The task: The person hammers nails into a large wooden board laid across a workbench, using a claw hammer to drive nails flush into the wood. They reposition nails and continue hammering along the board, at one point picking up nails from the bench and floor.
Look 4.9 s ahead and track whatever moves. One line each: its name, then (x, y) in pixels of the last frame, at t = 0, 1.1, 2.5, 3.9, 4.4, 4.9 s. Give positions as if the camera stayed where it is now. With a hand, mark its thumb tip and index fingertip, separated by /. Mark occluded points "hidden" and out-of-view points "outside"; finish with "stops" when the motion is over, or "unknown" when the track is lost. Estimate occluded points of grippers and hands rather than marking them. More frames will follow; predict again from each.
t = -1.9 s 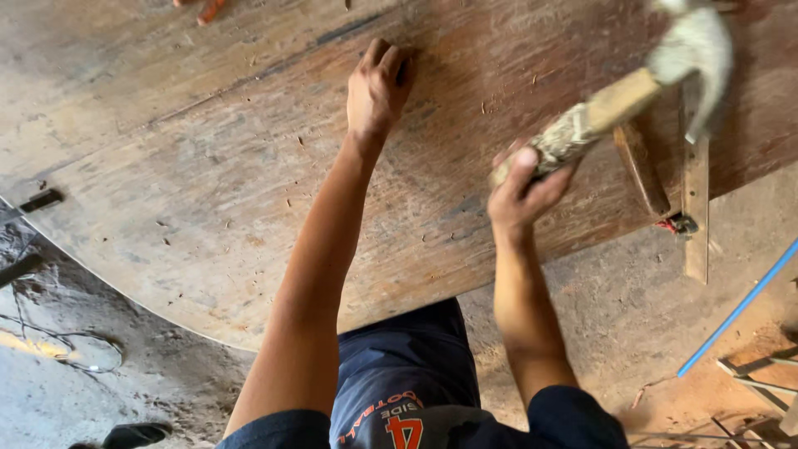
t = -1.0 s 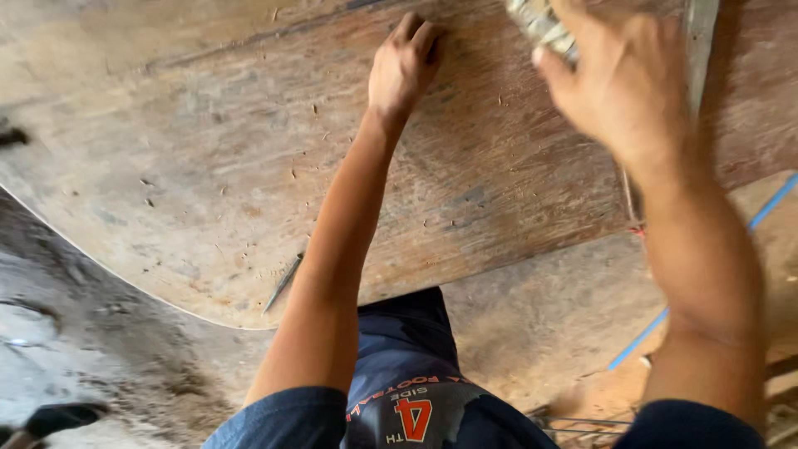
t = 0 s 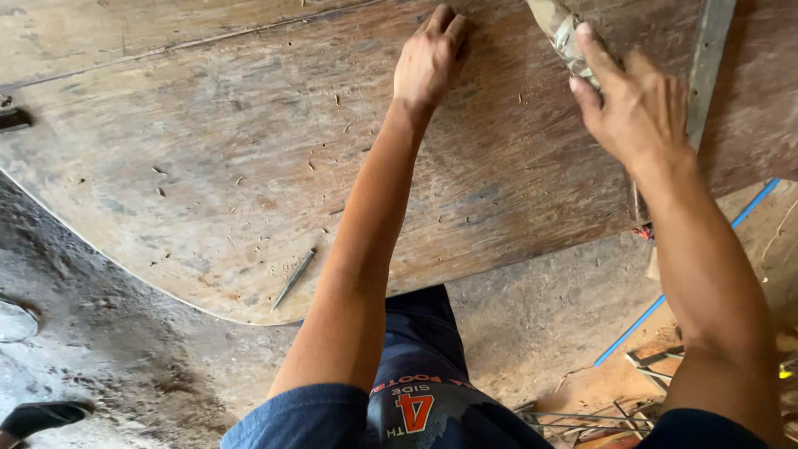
claw hammer with wrapped handle: (561, 30) (600, 33) (581, 39) (559, 18) (608, 157) (620, 191)
small dark nail: hidden (356, 211) (356, 211) (356, 211) (349, 190) (503, 105)
left hand: (464, 40)/(461, 29) (465, 27)/(461, 22) (461, 18)/(455, 19) (352, 229)/(348, 221) (348, 182)/(336, 189) (501, 94)/(498, 87)
right hand: (577, 91)/(591, 35) (582, 99)/(605, 87) (567, 94)/(582, 78) (538, 75)/(571, 56) (598, 202)/(589, 201) (613, 237)/(605, 229)

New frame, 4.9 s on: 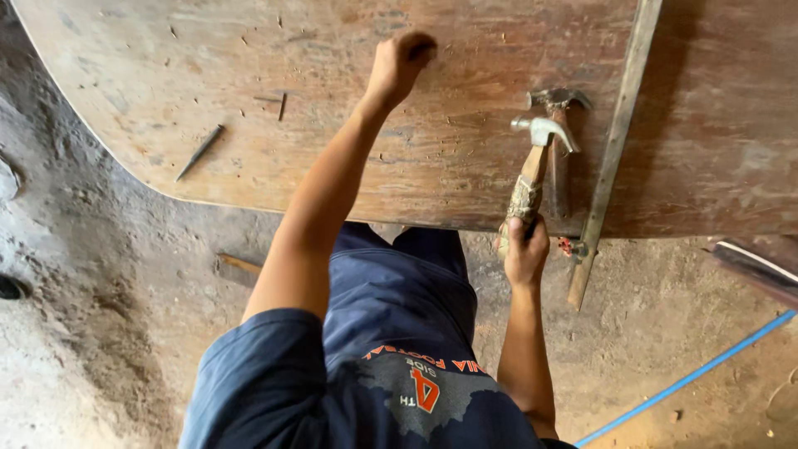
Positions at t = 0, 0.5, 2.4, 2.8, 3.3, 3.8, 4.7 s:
claw hammer with wrapped handle: (531, 177) (529, 160) (497, 97) (518, 105) (480, 101) (523, 94) (516, 108)
left hand: (433, 49)/(433, 43) (447, 43)/(446, 39) (454, 51)/(453, 42) (404, 67)/(398, 44) (290, 111)/(266, 92) (282, 114)/(282, 111) (271, 115)/(273, 107)
right hand: (514, 220)/(514, 218) (515, 209)/(516, 207) (479, 145)/(499, 139) (488, 152)/(503, 142) (476, 145)/(492, 144) (495, 138)/(509, 129) (490, 136)/(508, 126)

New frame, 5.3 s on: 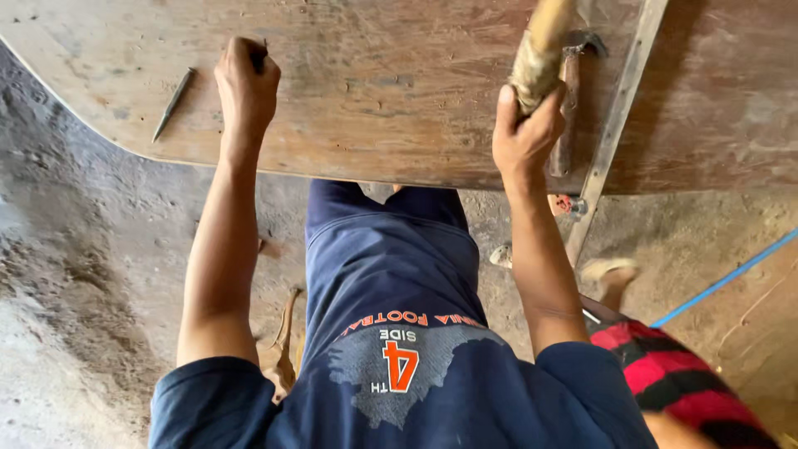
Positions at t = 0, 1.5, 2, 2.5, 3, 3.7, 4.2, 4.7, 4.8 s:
claw hammer with wrapped handle: (544, 44) (523, 166) (479, 144) (514, 156) (566, 205) (506, 188) (548, 267) (465, 176) (469, 187)
metal nail punch: (173, 104) (173, 104) (173, 104) (173, 104) (173, 104) (176, 94) (178, 87) (387, 79) (431, 91)
small dark nail: (264, 46) (439, 96) (444, 95) hidden hidden hidden hidden hidden hidden
left hand: (267, 57)/(260, 52) (437, 95)/(437, 90) (438, 97)/(439, 92) (387, 99)/(387, 70) (330, 103)/(324, 67) (227, 108)/(186, 61) (165, 97)/(159, 83) (387, 95)/(395, 71) (422, 100)/(426, 85)
right hand: (495, 80)/(526, 71) (494, 216)/(503, 206) (467, 192)/(488, 185) (484, 209)/(510, 188) (489, 222)/(506, 205) (451, 220)/(474, 207) (460, 251)/(484, 243) (437, 208)/(461, 209) (439, 218)/(460, 222)

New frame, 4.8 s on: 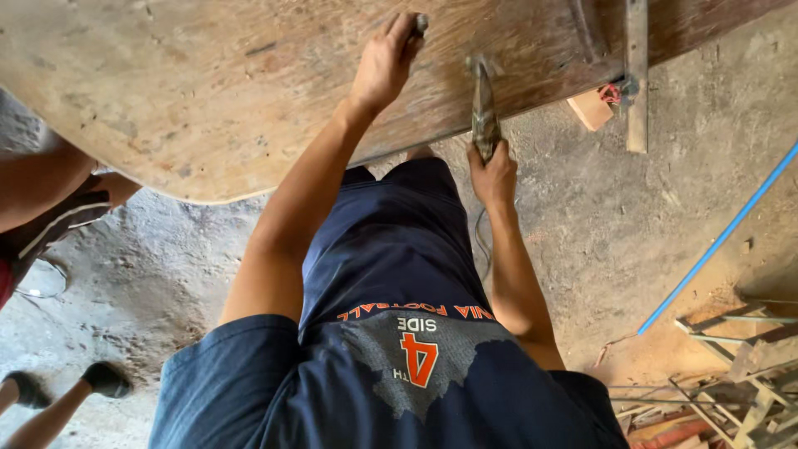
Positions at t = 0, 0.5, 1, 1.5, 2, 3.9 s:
claw hammer with wrapped handle: (484, 106) (496, 115) (566, 80) (528, 84) (578, 104) outside
metal nail punch: (419, 25) (452, 25) (460, 28) (462, 42) (453, 56) hidden
left hand: (414, 41)/(413, 25) (448, 37)/(447, 33) (446, 37)/(455, 24) (440, 41)/(459, 26) (438, 58)/(453, 44) unknown
right hand: (467, 145)/(487, 142) (488, 156)/(503, 162) (548, 142)/(554, 136) (523, 141)/(540, 132) (539, 154)/(553, 142) (534, 20)/(549, 17)

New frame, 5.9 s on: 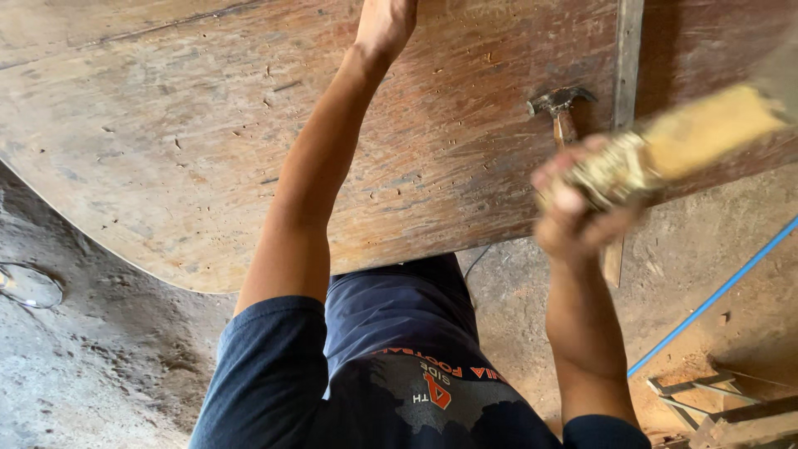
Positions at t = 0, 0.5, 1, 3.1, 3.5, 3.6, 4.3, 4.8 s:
claw hammer with wrapped handle: (686, 140) (510, 117) (529, 227) (439, 305) (442, 301) (447, 300) (539, 363) (601, 384)
bunch of nails: hidden hidden hidden hidden hidden hidden (501, 197) (602, 202)
right hand: (563, 180)/(587, 135) (482, 122)/(504, 109) (513, 259)/(518, 264) (416, 330)/(432, 337) (421, 326)/(429, 335) (425, 326)/(432, 335) (519, 370)/(508, 371) (582, 389)/(571, 385)

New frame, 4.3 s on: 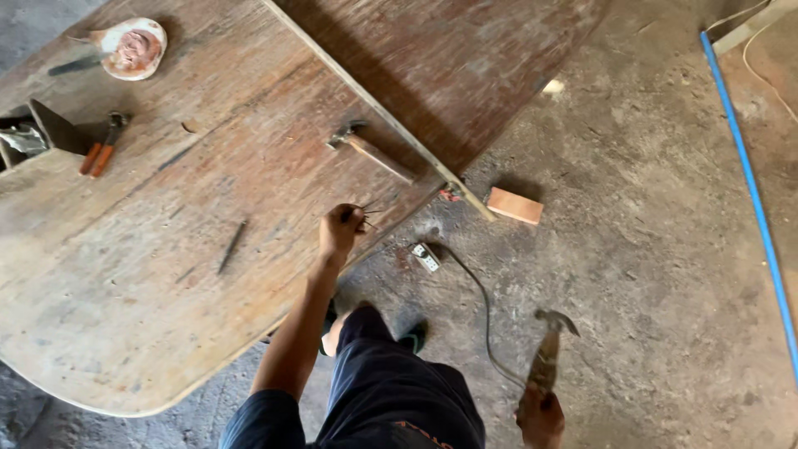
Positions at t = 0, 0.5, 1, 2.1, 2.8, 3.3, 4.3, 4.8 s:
claw hammer with wrapped handle: (546, 358) (635, 346) (680, 274) (594, 90) (508, 18) (484, 24) (478, 47) (480, 43)
bunch of nails: (365, 215) (433, 175) (441, 106) stops
small dark nail: hidden hidden hidden hidden (406, 45) (383, 74) (338, 65) hidden
left hand: (359, 209)/(362, 211) (433, 156)/(433, 160) (437, 97)/(433, 98) (462, 71)/(458, 72) (408, 46)/(408, 50) (389, 75)/(381, 77) (342, 68)/(337, 64) (326, 53)/(319, 52)
right hand: (531, 378)/(527, 390) (621, 364)/(611, 369) (676, 293)/(663, 305) (609, 103)/(606, 115) (524, 25)/(523, 37) (502, 28)/(506, 40) (498, 51)/(503, 62) (499, 47)/(504, 58)

